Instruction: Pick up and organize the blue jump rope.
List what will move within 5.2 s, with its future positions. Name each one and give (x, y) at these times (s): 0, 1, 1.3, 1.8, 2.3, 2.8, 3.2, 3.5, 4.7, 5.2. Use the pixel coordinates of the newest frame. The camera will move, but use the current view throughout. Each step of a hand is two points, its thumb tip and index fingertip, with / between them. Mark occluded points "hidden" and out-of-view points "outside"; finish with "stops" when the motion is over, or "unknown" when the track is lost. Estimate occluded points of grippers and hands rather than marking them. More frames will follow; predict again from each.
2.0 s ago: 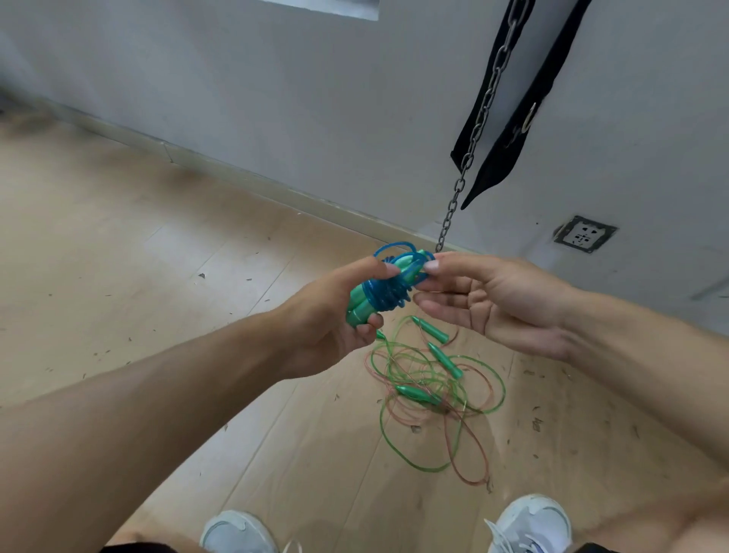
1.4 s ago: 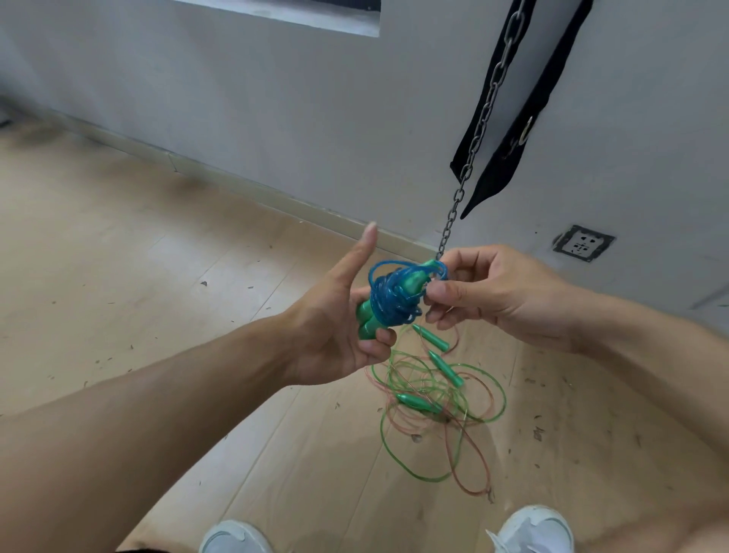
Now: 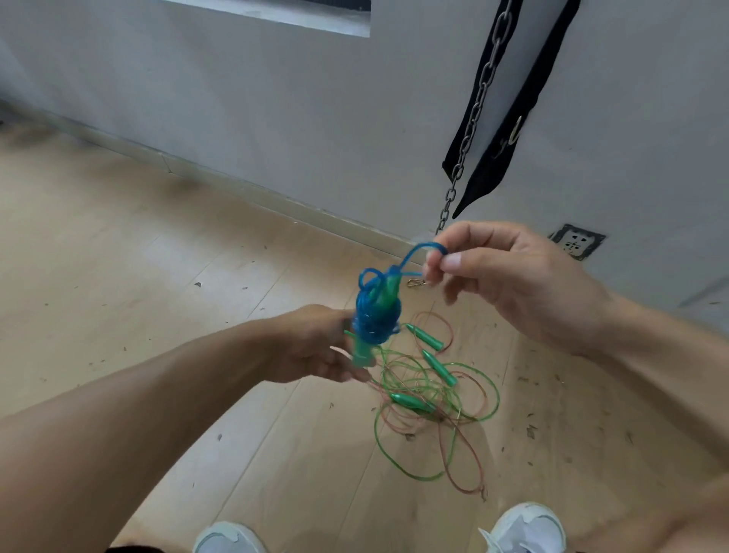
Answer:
blue jump rope with green handles: (378, 308) (409, 304) (418, 271) (432, 254) outside hidden hidden hidden hidden hidden
left hand: (364, 325)/(376, 344) (432, 320)/(435, 290) (423, 236)/(427, 222) (406, 197)/(414, 191) outside unknown
right hand: (443, 268)/(430, 275) (432, 236)/(421, 234) (423, 213)/(422, 208) (421, 233)/(423, 200) outside unknown

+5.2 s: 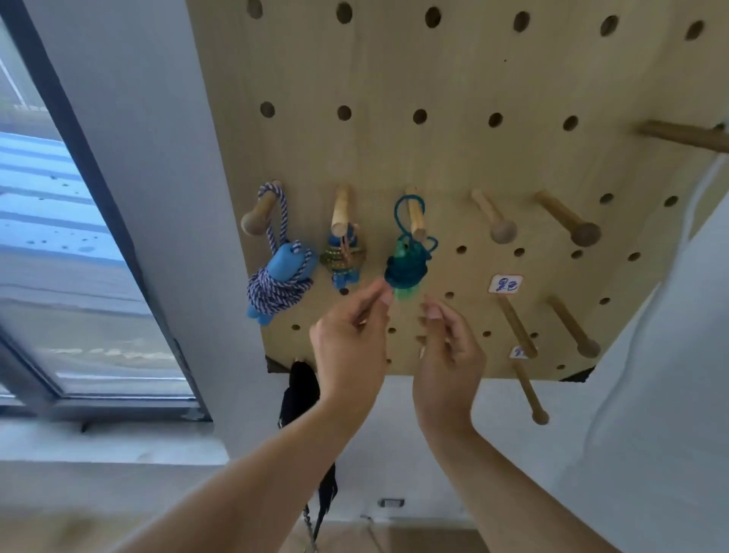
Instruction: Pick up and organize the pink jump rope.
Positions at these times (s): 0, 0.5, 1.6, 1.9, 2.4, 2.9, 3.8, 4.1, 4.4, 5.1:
left hand: (384, 296)/(382, 277) (286, 516)/(294, 507) outside outside outside outside outside outside outside outside
right hand: (435, 311)/(428, 297) (313, 511)/(308, 507) outside outside outside outside outside outside outside outside

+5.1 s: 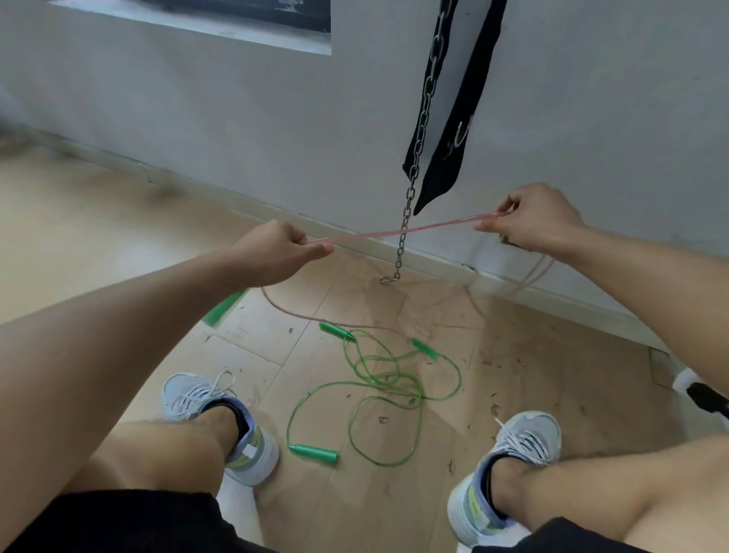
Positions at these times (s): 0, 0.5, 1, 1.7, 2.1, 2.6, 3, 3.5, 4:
pink jump rope with green handles: (399, 234) (389, 258) (343, 303) (333, 321) (325, 326) (318, 331) (310, 317) (325, 307) (327, 287)
left hand: (333, 242)/(294, 260) (324, 239)/(322, 271) (355, 219)/(365, 241) (372, 259)/(370, 287) (369, 262)/(367, 291) (356, 265)/(360, 291) (369, 312)/(365, 300) (346, 315)/(350, 317) (348, 299)/(334, 302)
right hand: (469, 225)/(496, 226) (468, 262)/(476, 248) (355, 323)/(346, 323) (508, 157)/(500, 157) (397, 283)/(391, 262) (382, 267)/(376, 261) (391, 294)/(370, 262) (376, 290)/(393, 307) (391, 270)/(373, 263)

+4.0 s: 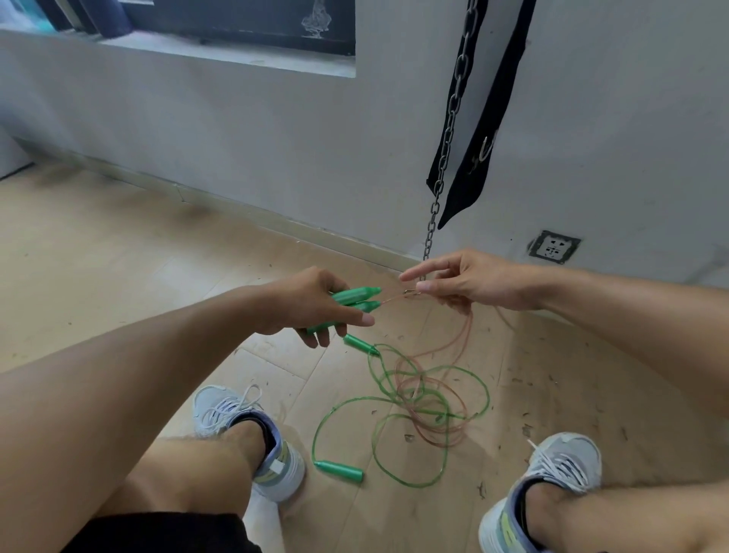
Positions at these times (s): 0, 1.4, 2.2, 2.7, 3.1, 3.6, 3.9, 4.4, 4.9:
pink jump rope with green handles: (353, 303) (368, 291) (390, 325) (396, 278) (359, 267) (369, 278) (366, 292) (396, 293) (354, 263)
left hand: (376, 317)/(362, 319) (380, 260)/(358, 299) (416, 315)/(367, 325) (394, 256)/(367, 291) (351, 247)/(337, 280) (376, 233)/(358, 284) (369, 255)/(347, 287) (397, 239)/(361, 284) (319, 215)/(328, 212)
right hand: (419, 286)/(400, 280) (377, 296)/(402, 291) (397, 321)/(399, 315) (402, 276)/(387, 277) (366, 290)/(379, 304) (378, 270)/(396, 270) (374, 285)/(393, 282) (399, 264)/(399, 271) (355, 303)/(359, 318)

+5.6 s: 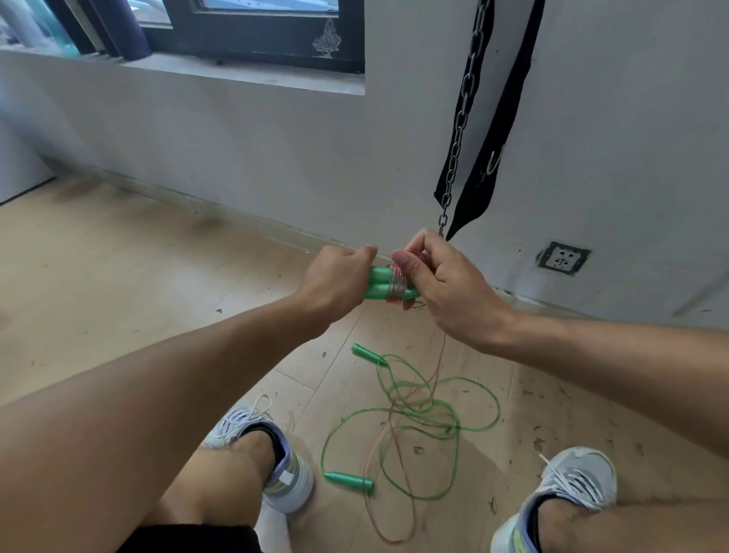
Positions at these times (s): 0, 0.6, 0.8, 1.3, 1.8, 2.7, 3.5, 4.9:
pink jump rope with green handles: (392, 284) (396, 296) (398, 287) (375, 284) (397, 279) (383, 258) (409, 287) (375, 246)
left hand: (372, 242)/(371, 283) (394, 245)/(380, 281) (392, 245)/(396, 284) (342, 236)/(347, 269) (374, 240)/(376, 268) (344, 247)/(361, 266) (388, 253)/(387, 277) (334, 231)/(353, 254)
right hand: (393, 252)/(404, 270) (400, 263)/(392, 307) (398, 258)/(391, 301) (366, 322)/(379, 346) (404, 244)/(412, 263) (382, 304)/(366, 318) (402, 250)/(390, 273) (386, 264)/(370, 286)

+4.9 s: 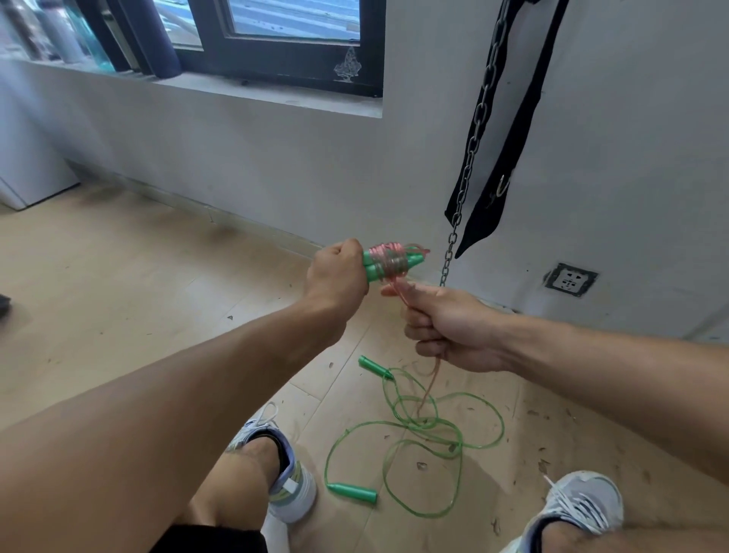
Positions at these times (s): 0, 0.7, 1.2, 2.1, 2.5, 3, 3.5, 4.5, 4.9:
pink jump rope with green handles: (388, 261) (408, 320) (427, 307) (423, 308) (431, 293) (374, 278) (405, 302) (402, 283) (389, 277)
left hand: (351, 246)/(367, 268) (394, 274)/(384, 299) (403, 271)/(399, 297) (407, 259)/(393, 292) (402, 255)/(403, 285) (344, 239)/(348, 268) (399, 248)/(390, 286) (397, 258)/(400, 271) (386, 249)/(400, 268)
right hand: (399, 278)/(382, 299) (419, 258)/(422, 280) (426, 263)/(433, 287) (412, 255)/(440, 284) (412, 255)/(414, 281) (366, 304)/(370, 333) (413, 267)/(411, 280) (401, 296)/(391, 283) (422, 259)/(429, 250)

